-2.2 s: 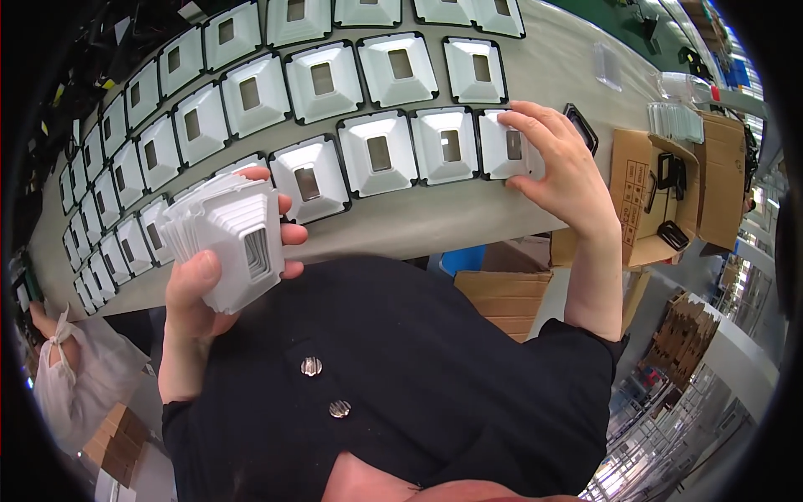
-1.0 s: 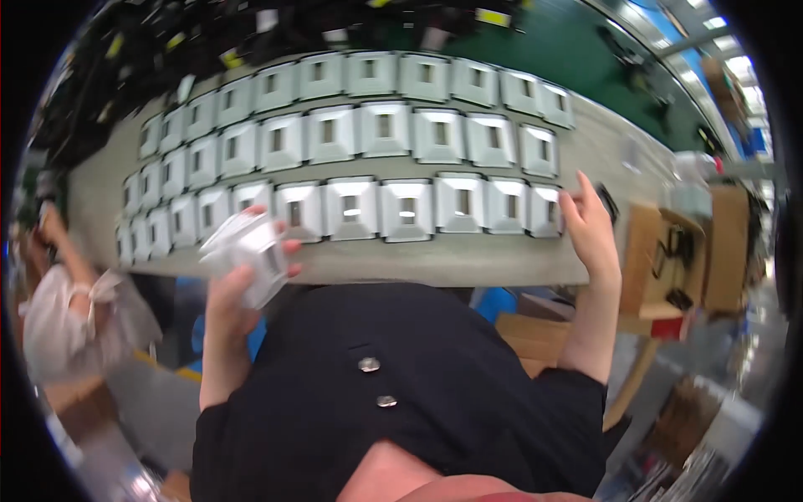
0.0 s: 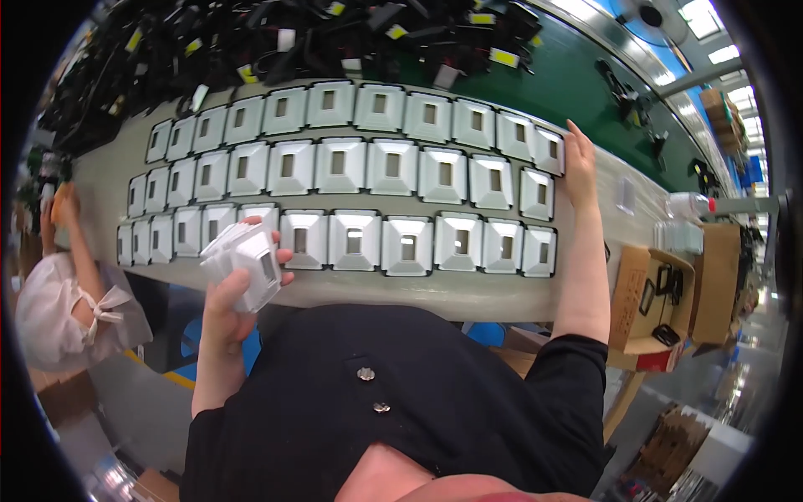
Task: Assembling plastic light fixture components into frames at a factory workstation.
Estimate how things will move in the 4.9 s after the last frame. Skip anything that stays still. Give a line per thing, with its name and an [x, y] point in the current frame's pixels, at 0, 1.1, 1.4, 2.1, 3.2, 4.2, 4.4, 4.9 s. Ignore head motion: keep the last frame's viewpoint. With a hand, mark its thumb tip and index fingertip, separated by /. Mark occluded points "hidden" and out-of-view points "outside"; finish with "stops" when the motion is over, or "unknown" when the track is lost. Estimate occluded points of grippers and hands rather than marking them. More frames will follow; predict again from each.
stack of white reflectors: [245, 264] [170, 283] [157, 265] [145, 260] [159, 125] [165, 137] [145, 149] hidden
white reflector in black frame: [540, 251] [548, 247] [552, 249] [557, 248] hidden [548, 255] [549, 256] [559, 254]
rows of framed white reflectors: [339, 166] [337, 156] [339, 153] [350, 148] [344, 172] [330, 175] [325, 173] [327, 167]
left hand: [245, 271]/[256, 220] [166, 270]/[166, 263] [153, 253]/[155, 248] [139, 247]/[141, 246] [170, 133]/[154, 122] [174, 151]/[159, 139] [158, 157]/[142, 150] [151, 249]/[139, 261]
right hand: [570, 135]/[568, 124] [553, 136]/[546, 127] stops

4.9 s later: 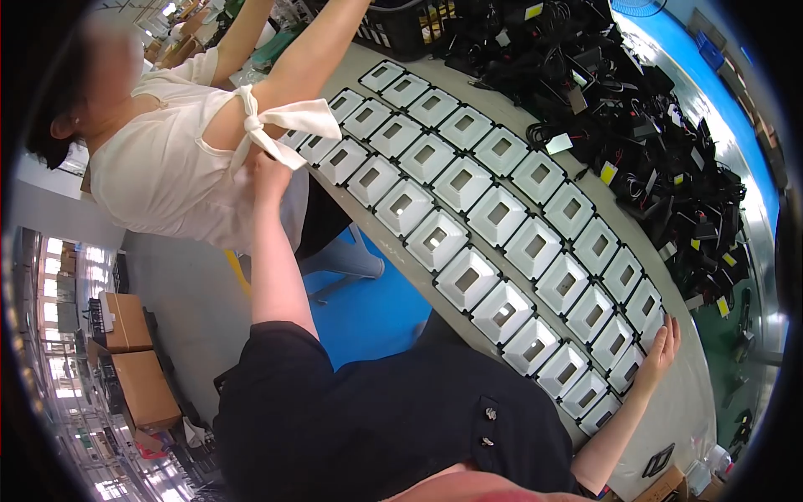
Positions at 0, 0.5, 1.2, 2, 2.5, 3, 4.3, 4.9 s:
stack of white reflectors: hidden hidden hidden hidden [355, 187] [402, 281] [649, 403] [693, 430]
white reflector in black frame: [601, 415] [601, 416] [601, 417] [602, 414] [597, 397] [575, 370] hidden hidden
rows of framed white reflectors: [497, 217] [495, 206] [525, 225] [520, 237] [528, 213] stops
left hand: [292, 150]/[270, 148] [331, 130]/[313, 121] [396, 36]/[379, 33] [461, 24]/[448, 14] [407, 204]/[357, 184] [472, 338]/[452, 280] [655, 425]/[659, 403] [699, 428]/[693, 421]
right hand: [664, 329]/[668, 316] [664, 324]/[666, 312] [661, 320]/[664, 310] [668, 326]/[671, 313] [698, 344]/[699, 327] [584, 383]/[611, 357] [647, 487]/[649, 492] [655, 496]/[656, 497]

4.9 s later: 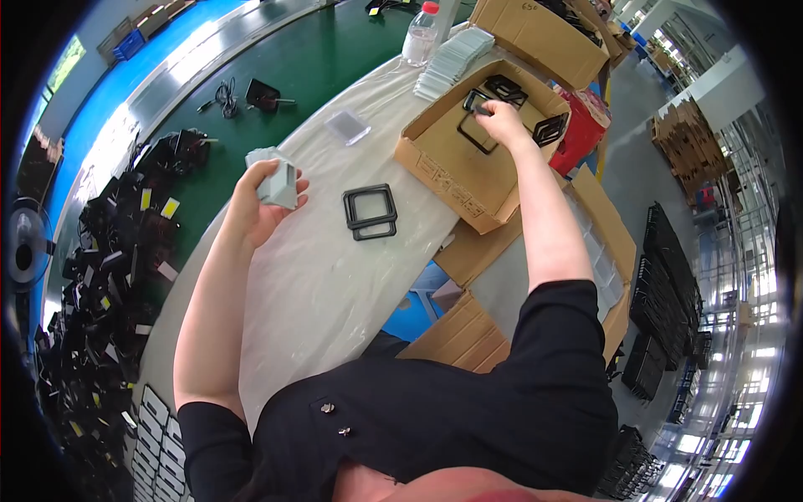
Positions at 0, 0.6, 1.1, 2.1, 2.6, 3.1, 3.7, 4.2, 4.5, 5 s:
stack of white reflectors: [275, 178] [322, 229] [384, 78] [385, 103] stops
black plastic frame: [479, 132] [413, 178] [334, 240] [326, 233] [325, 236] [326, 234] [328, 235] [311, 253] [274, 308] [251, 382]
bunch of black plastic frames: [502, 93] [502, 93] [491, 103] [469, 123] [463, 147] [463, 147] [471, 151] [466, 157] [464, 153] [429, 149]
left hand: [272, 161]/[285, 163] [307, 204]/[350, 199] [334, 247]/[316, 206] [361, 264]/[360, 226] [356, 258]/[354, 225] [357, 255]/[355, 225] [356, 257]/[356, 225] [345, 270]/[340, 244] [308, 315]/[296, 290] [280, 379]/[263, 362]
right hand: [468, 115]/[474, 109] [334, 200]/[315, 188] [398, 65]/[396, 69] [461, 123]/[477, 116] [540, 150]/[540, 126] [521, 116]/[527, 104] [466, 125]/[477, 115] [457, 164]/[458, 132] [462, 149]/[459, 140] [414, 131]/[407, 116]

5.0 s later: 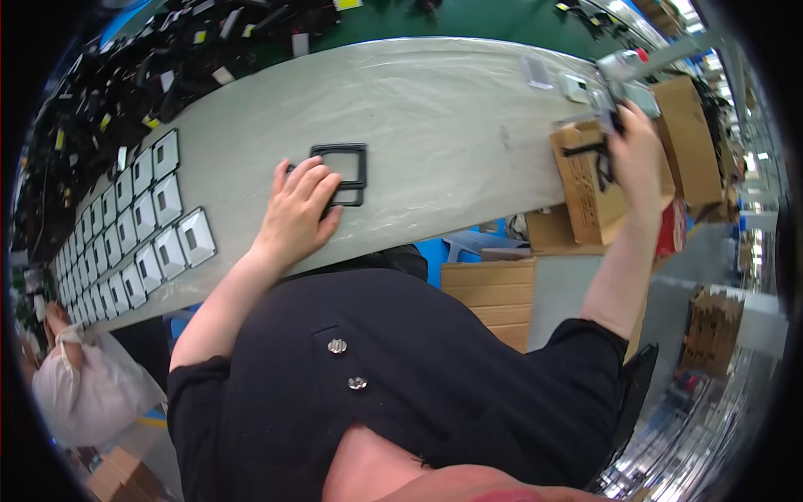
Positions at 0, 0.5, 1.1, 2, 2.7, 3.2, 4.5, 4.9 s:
black plastic frame: [305, 186] [293, 199] [252, 194] [231, 187] [265, 200] [283, 207] stops
bunch of black plastic frames: [602, 141] [435, 129] stops
clear glass pane: hidden [529, 69] [518, 83] [238, 182] [231, 194] [255, 191] stops
black cable with white tag: hidden hidden hidden hidden [106, 173] [106, 173] [131, 149] [124, 152]
left hand: [334, 206]/[337, 177] [306, 224]/[286, 171] [264, 220]/[234, 166] [250, 219]/[208, 184] [208, 203]/[173, 161] [195, 171]/[162, 154] [141, 152]/[140, 149] [131, 153]/[131, 147]
right hand: [605, 120]/[605, 108] [459, 100]/[455, 74] [512, 92]/[535, 75] [281, 166]/[283, 163] [265, 183]/[267, 156] [286, 189]/[286, 163] stops

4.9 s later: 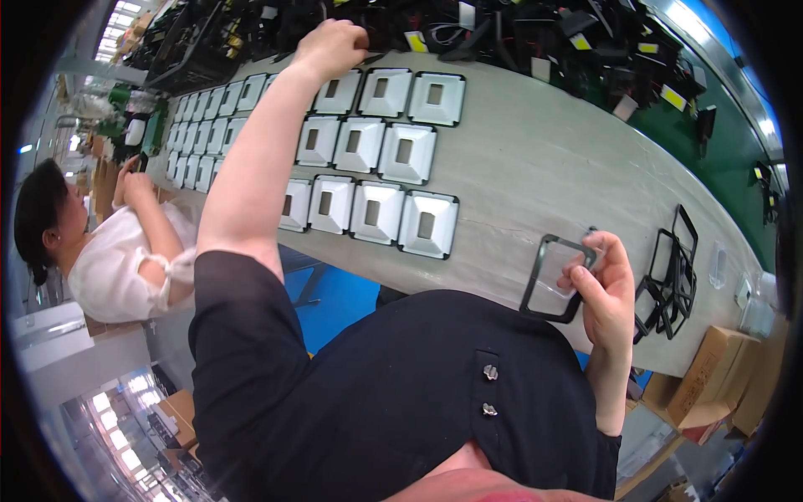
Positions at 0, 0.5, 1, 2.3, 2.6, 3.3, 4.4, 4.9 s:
black plastic frame: [557, 279] [524, 278] [526, 297] [509, 251] [508, 254] [514, 225] [484, 105] [484, 105]
black plastic frame: [598, 257] [598, 257] [598, 257] [598, 257] [598, 257] [598, 257] [589, 210] [541, 256]
clear glass pane: [571, 267] [543, 244] [543, 293] [509, 251] [508, 254] [514, 225] [484, 105] [484, 105]
clear glass pane: hidden hidden hidden hidden hidden [709, 284] [717, 254] [571, 279]
left hand: [359, 51]/[359, 43] [499, 325]/[529, 204] [497, 343]/[515, 215] [487, 279]/[520, 202] [480, 281]/[514, 205] [492, 243]/[507, 202] [560, 223]/[554, 211] [525, 272]/[553, 200]
right hand: [572, 266]/[582, 237] [549, 261]/[558, 209] [546, 302]/[556, 225] [517, 262]/[546, 212] [511, 287]/[516, 251] [517, 273]/[526, 236] [720, 247]/[735, 242] [561, 260]/[589, 234]

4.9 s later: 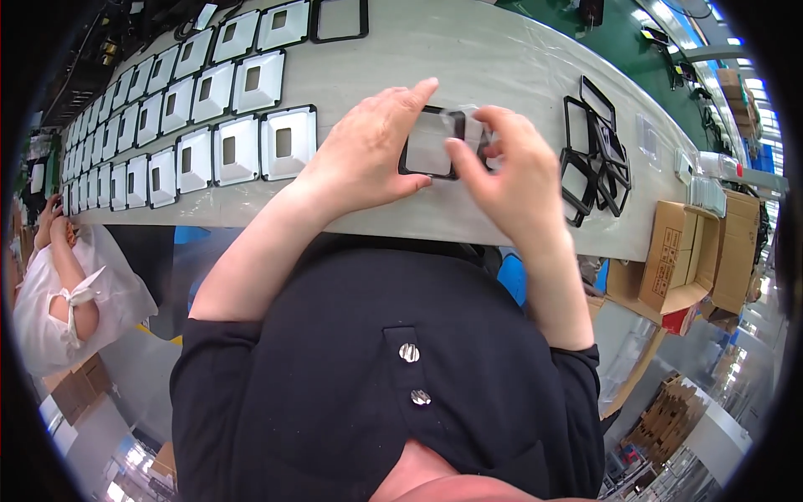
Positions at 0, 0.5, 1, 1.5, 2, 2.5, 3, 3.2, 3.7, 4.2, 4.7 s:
black plastic frame: [432, 143] [413, 158] [406, 160] [402, 152] [402, 150] [403, 9] [406, 17] stops
black plastic frame: [506, 147] [506, 147] [506, 147] [506, 147] [506, 147] [506, 147] [506, 147] [512, 149] [454, 155] [398, 134] [449, 168]
clear glass pane: [467, 136] [400, 143] [386, 146] [396, 146] [398, 146] [403, 8] [406, 17] stops
clear glass pane: hidden hidden hidden hidden hidden [662, 133] [648, 136] [666, 155] [482, 155] [405, 139] [448, 167]
left hand: [423, 175]/[431, 82] [411, 210]/[387, 73] [408, 220]/[377, 73] [406, 197]/[384, 88] [399, 199]/[402, 131] [360, 181]/[371, 147] [469, 180]/[505, 122] [484, 169]/[516, 106] [435, 196]/[450, 88] [437, 204]/[418, 85] [403, 211]/[419, 86]
right hand: [459, 145]/[486, 112] [422, 150]/[436, 99] [410, 159]/[429, 98] [412, 163]/[439, 101] [409, 208]/[413, 151] [438, 23]/outside [637, 133]/[651, 127] [658, 146]/[660, 138] [499, 178]/[489, 161] [464, 179]/[438, 148] [453, 148]/[455, 111]

